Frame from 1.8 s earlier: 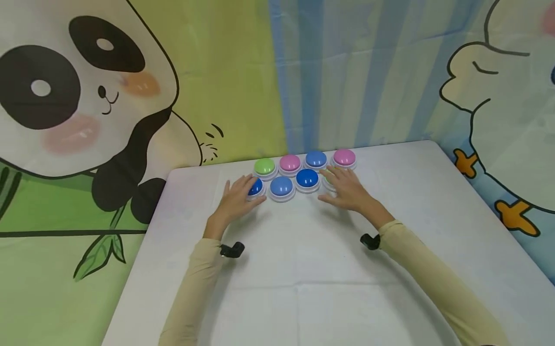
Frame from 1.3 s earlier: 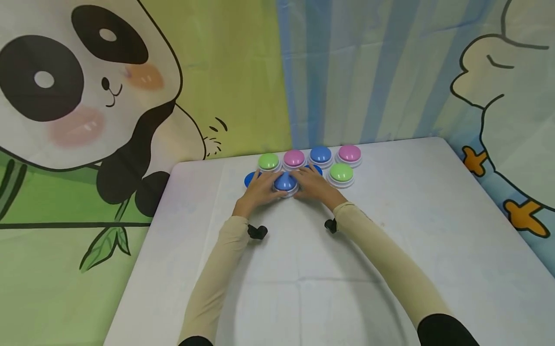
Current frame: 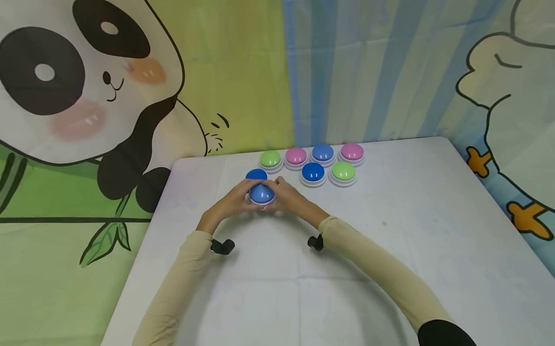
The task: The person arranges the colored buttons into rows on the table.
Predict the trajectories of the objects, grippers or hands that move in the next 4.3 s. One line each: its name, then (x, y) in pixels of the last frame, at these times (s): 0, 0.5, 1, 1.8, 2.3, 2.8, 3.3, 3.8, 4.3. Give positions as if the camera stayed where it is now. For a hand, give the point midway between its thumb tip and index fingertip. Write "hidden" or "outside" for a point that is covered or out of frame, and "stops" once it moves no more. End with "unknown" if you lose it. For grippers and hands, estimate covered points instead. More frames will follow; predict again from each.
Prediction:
light blue button: (262, 194) (252, 210) stops
left hand: (260, 195) (251, 212) (250, 214) (252, 213) (252, 208) (251, 202) (245, 196) (227, 190) (222, 188)
right hand: (260, 196) (251, 212) (251, 215) (252, 214) (252, 210) (256, 205) (264, 198) (302, 177) (334, 170)

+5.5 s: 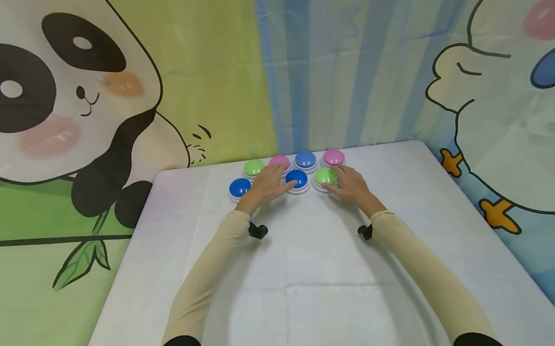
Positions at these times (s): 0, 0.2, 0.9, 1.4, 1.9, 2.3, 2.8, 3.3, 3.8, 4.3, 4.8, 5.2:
green button: (325, 178) (325, 177) (328, 179) (324, 181) (314, 186) (303, 189) (290, 197) (290, 215) (292, 219) stops
left hand: (291, 174) (312, 178) (327, 181) (322, 182) (312, 188) (301, 191) (289, 200) (289, 219) (290, 222) (289, 218) (283, 191) (289, 184)
right hand: (325, 176) (325, 178) (325, 180) (321, 182) (312, 188) (301, 192) (289, 201) (289, 219) (291, 223) (293, 218) (294, 193) (292, 187)

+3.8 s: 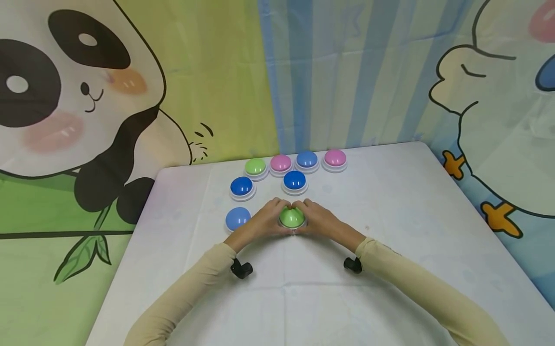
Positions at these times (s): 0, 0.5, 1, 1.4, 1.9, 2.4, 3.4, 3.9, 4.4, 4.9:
dark blue button: (295, 181) (295, 181) (295, 181) (293, 185) (295, 185) (300, 188) (331, 189) (343, 210) (352, 214) (354, 214)
left hand: (290, 221) (289, 217) (283, 190) (290, 183) (291, 184) (295, 189) (324, 193) (335, 213) (342, 216) (344, 218)
right hand: (291, 222) (293, 217) (295, 192) (293, 186) (294, 185) (298, 190) (328, 193) (339, 215) (346, 218) (348, 219)

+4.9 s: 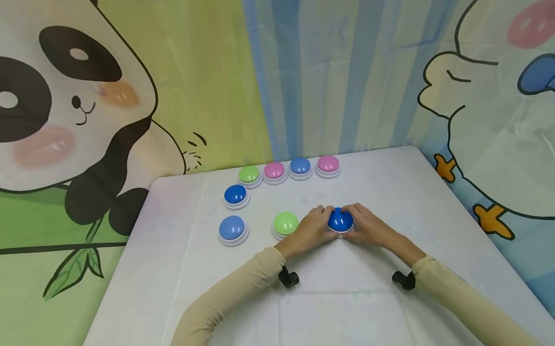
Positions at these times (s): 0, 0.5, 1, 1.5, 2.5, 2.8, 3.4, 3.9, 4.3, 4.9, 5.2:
pink button: (274, 171) (274, 171) (274, 171) (272, 170) (270, 168) (269, 168) (290, 196) (322, 190) (335, 199) (381, 203) (395, 204)
left hand: (337, 223) (332, 219) (284, 188) (265, 172) (272, 169) (270, 170) (292, 198) (323, 191) (337, 200) (381, 207) (395, 207)
right hand: (340, 225) (337, 221) (296, 199) (276, 172) (271, 169) (271, 170) (293, 201) (325, 195) (338, 204) (385, 211) (399, 212)

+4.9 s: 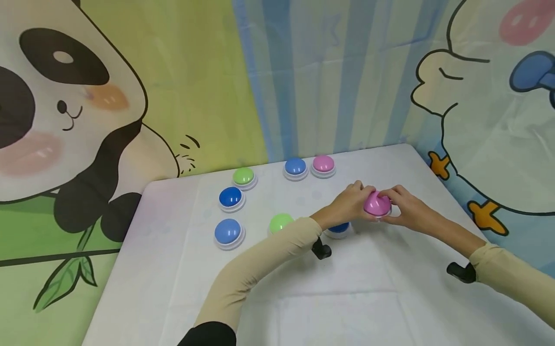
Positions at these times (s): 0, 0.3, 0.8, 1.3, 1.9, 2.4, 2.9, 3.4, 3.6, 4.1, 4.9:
pink button: (377, 204) (392, 204) (396, 215) (396, 215) (389, 216) stops
light blue button: (295, 167) (295, 167) (295, 167) (295, 167) (295, 167) (295, 167) (294, 167) (295, 169) (293, 168) (288, 163) (290, 202)
left hand: (377, 206) (391, 206) (394, 218) (395, 219) (345, 190) (299, 172) (288, 171) (294, 170) (293, 169) (287, 166) (290, 205)
right hand: (381, 210) (395, 211) (397, 220) (397, 220) (363, 202) (309, 174) (298, 168) (297, 170) (296, 168) (291, 165) (296, 205)

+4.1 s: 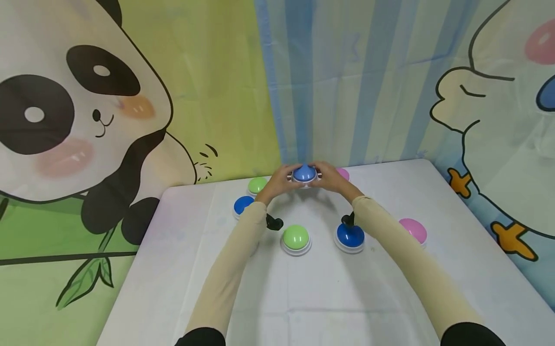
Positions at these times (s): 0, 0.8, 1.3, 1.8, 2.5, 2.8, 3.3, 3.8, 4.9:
light blue button: (304, 174) (307, 212) (290, 222) (266, 229) (255, 264) (239, 272) (235, 282) stops
left hand: (302, 176) (304, 215) (287, 226) (263, 234) (251, 269) (235, 275) (231, 286) (232, 287) (241, 205)
right hand: (306, 175) (310, 216) (293, 226) (269, 233) (256, 270) (239, 275) (234, 287) (235, 288) (240, 207)

